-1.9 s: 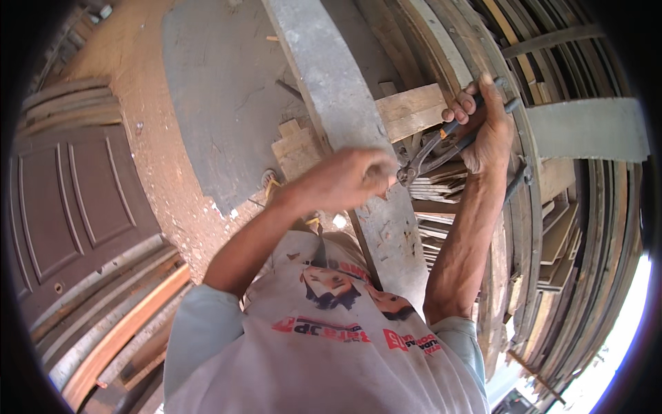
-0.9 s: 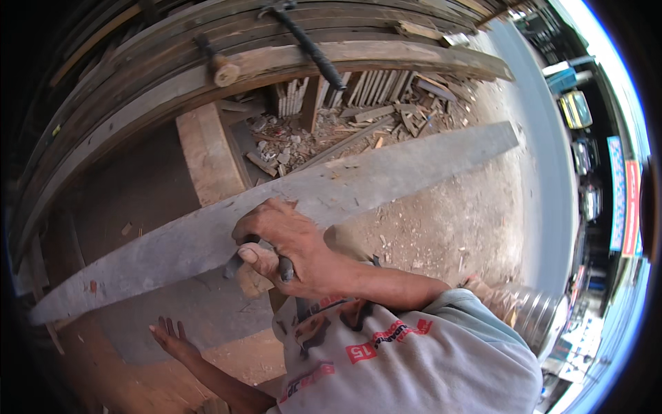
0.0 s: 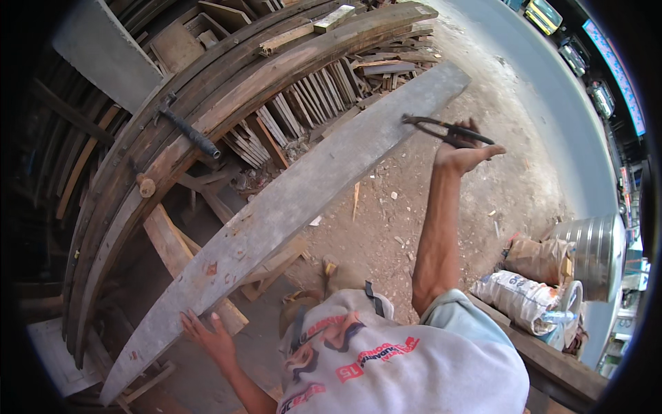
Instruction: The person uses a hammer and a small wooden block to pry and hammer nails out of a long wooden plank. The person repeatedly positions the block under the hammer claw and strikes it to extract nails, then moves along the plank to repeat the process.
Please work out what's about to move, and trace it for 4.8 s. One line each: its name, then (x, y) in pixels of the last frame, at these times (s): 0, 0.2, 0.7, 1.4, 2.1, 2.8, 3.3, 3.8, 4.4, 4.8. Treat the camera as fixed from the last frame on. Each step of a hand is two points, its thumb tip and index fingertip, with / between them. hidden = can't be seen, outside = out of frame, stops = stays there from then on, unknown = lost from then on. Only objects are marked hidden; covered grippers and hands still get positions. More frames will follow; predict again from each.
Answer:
black-handled metal pincers: (443, 129) (453, 121) (442, 134) (362, 171) (316, 221) (249, 263) (154, 346) (216, 282) (144, 357) (131, 367)
left hand: (210, 314)/(186, 308) (213, 311)/(187, 304) (215, 314)/(186, 307) (223, 314)/(190, 307) (223, 364)/(217, 358) (239, 397)/(233, 392) (237, 398)/(235, 394) (261, 410)/(263, 408) outside outside
right hand: (494, 148)/(463, 120) (496, 141)/(473, 127) (484, 150)/(466, 142) (418, 164)/(395, 162) (353, 234)/(342, 231) (275, 273)/(271, 267) (156, 341)/(162, 337) (237, 302)/(234, 296) (150, 363)/(153, 356) (137, 373)/(142, 367)

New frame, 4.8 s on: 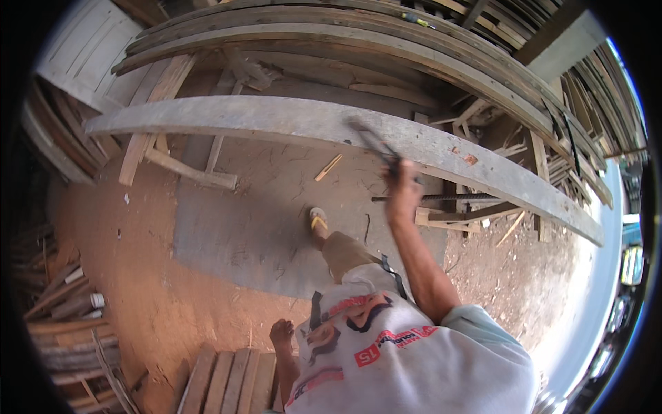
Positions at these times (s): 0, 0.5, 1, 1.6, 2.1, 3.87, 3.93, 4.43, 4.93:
black-handled metal pincers: (376, 143) (407, 156) (370, 148) (217, 123) (228, 133) (360, 25) stops
left hand: (282, 318)/(284, 319) (254, 296)/(255, 296) (213, 257)/(216, 257) (175, 213)/(178, 215) (177, 238)/(181, 239) (199, 139)/(195, 116) (197, 140)/(192, 116) (220, 115)/(211, 102) (379, 154)/(376, 124)
right hand: (406, 162)/(396, 163) (442, 182)/(431, 179) (396, 185)/(385, 175) (223, 150)/(233, 156) (225, 165)/(231, 174) (353, 52)/(361, 39) (353, 51)/(364, 38) (465, 113)/(472, 115) (557, 145)/(559, 150)

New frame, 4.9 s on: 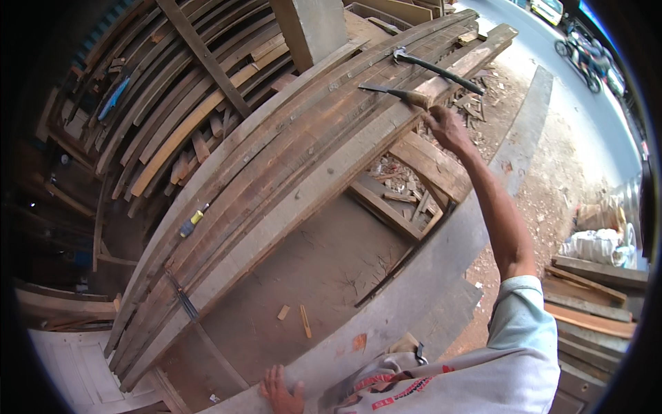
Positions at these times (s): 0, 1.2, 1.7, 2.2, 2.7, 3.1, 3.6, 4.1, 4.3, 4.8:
black-handled claw hammer: (437, 69) (380, 92) (347, 196) (250, 405) (272, 389) (235, 409) outside outside outside outside
wooden-handled chisel: (405, 96) (406, 84) (350, 220) outside outside outside outside outside outside (174, 410)
left hand: (302, 382)/(277, 366) (323, 381)/(293, 365) (328, 368)/(293, 356) outside outside outside outside outside outside (175, 412)/(176, 405)
right hand: (422, 116)/(430, 112) (413, 102)/(420, 100) (368, 237)/(371, 224) outside (297, 398)/(278, 385) (252, 412)/(238, 401) outside outside outside outside

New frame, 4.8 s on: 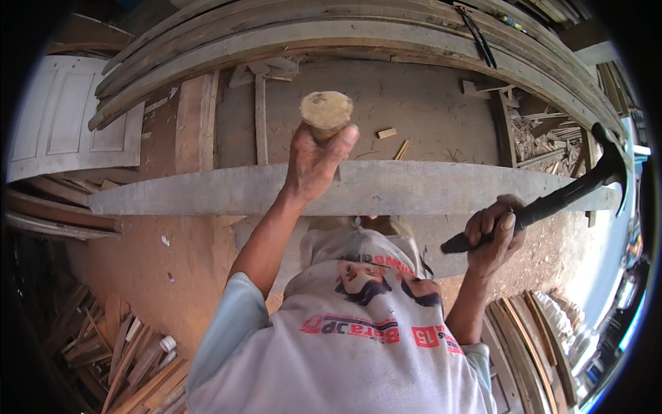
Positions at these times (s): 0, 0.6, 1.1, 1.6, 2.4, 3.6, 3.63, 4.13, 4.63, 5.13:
black-handled claw hammer: (548, 205) (498, 234) (473, 221) (468, 218) (463, 210) (458, 212) (459, 211) (594, 238) (610, 213) (566, 145)
wooden-handled chisel: (327, 126) (370, 128) (369, 112) (367, 115) (361, 114) (367, 122) (368, 122) (380, 121) (387, 120) (388, 120)
left hand: (351, 130)/(347, 118) (398, 146)/(393, 121) (403, 106)/(384, 96) (390, 105)/(383, 98) (378, 113)/(391, 106) (401, 127)/(392, 113) (403, 129)/(394, 113) (413, 133)/(404, 110) (418, 131)/(409, 107) (417, 134)/(410, 111)
right hand: (513, 220)/(500, 202) (457, 249)/(450, 238) (446, 233)/(444, 226) (446, 228)/(441, 227) (443, 222)/(437, 226) (439, 224)/(435, 231) (440, 225)/(437, 231) (592, 221)/(588, 194) (610, 182)/(605, 165) (538, 161)/(537, 162)

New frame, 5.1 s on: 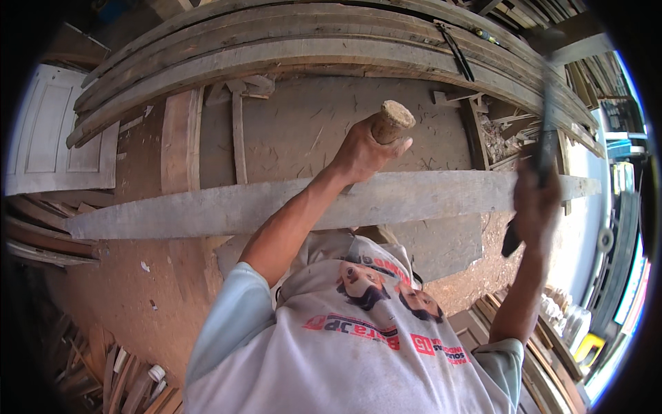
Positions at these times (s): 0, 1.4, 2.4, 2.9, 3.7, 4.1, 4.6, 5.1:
black-handled claw hammer: (544, 145) (444, 197) (355, 62) (360, 100) (384, 130) (442, 213) (453, 228) (457, 235)
wooden-handled chisel: (382, 135) (280, 156) (306, 136) (305, 139) (297, 145) (286, 122) (406, 231) (407, 231)
left hand: (411, 146)/(401, 125) (296, 135)/(290, 145) (331, 122)/(317, 117) (328, 120)/(315, 117) (307, 115)/(301, 122) (300, 113)/(306, 101) (428, 257)/(438, 233) (428, 251)/(434, 231)
right hand: (521, 161)/(519, 162) (434, 217)/(442, 221) (415, 94)/(418, 84) (402, 117)/(401, 103) (407, 169)/(416, 160) (430, 230)/(436, 234) (435, 256)/(435, 258) (443, 252)/(443, 256)

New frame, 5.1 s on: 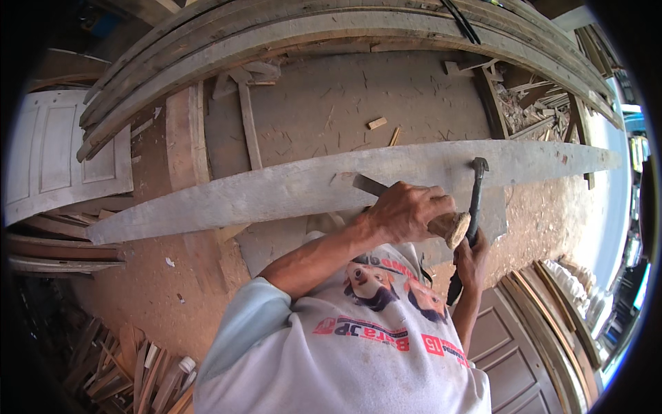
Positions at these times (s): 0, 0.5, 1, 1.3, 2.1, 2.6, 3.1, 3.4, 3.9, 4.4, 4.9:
black-handled claw hammer: (474, 212) (475, 213) (532, 245) (464, 240) (536, 324) (465, 251) (472, 238) (472, 238) (464, 265) (460, 250) (456, 245)
wooden-handled chisel: (416, 210) (415, 207) (414, 203) (408, 202) (409, 213) (403, 214) (399, 208) (404, 207) (402, 216) (397, 206) (335, 190)
left hand: (440, 231)/(444, 209) (441, 228)/(443, 206) (435, 223)/(441, 200) (435, 223)/(436, 200) (429, 232)/(430, 212) (424, 227)/(432, 219) (423, 223)/(427, 220) (427, 225)/(435, 212) (415, 230)/(425, 219) (422, 217)/(428, 212) (351, 193)/(352, 182)
right hand: (459, 230)/(460, 235) (460, 232)/(462, 238) (500, 247)/(501, 248) (460, 263)/(467, 260) (478, 289)/(484, 283) (440, 268)/(443, 268) (451, 256)/(450, 262) (452, 255)/(451, 260) (437, 263)/(441, 263) (438, 262)/(436, 270) (438, 258)/(436, 265)

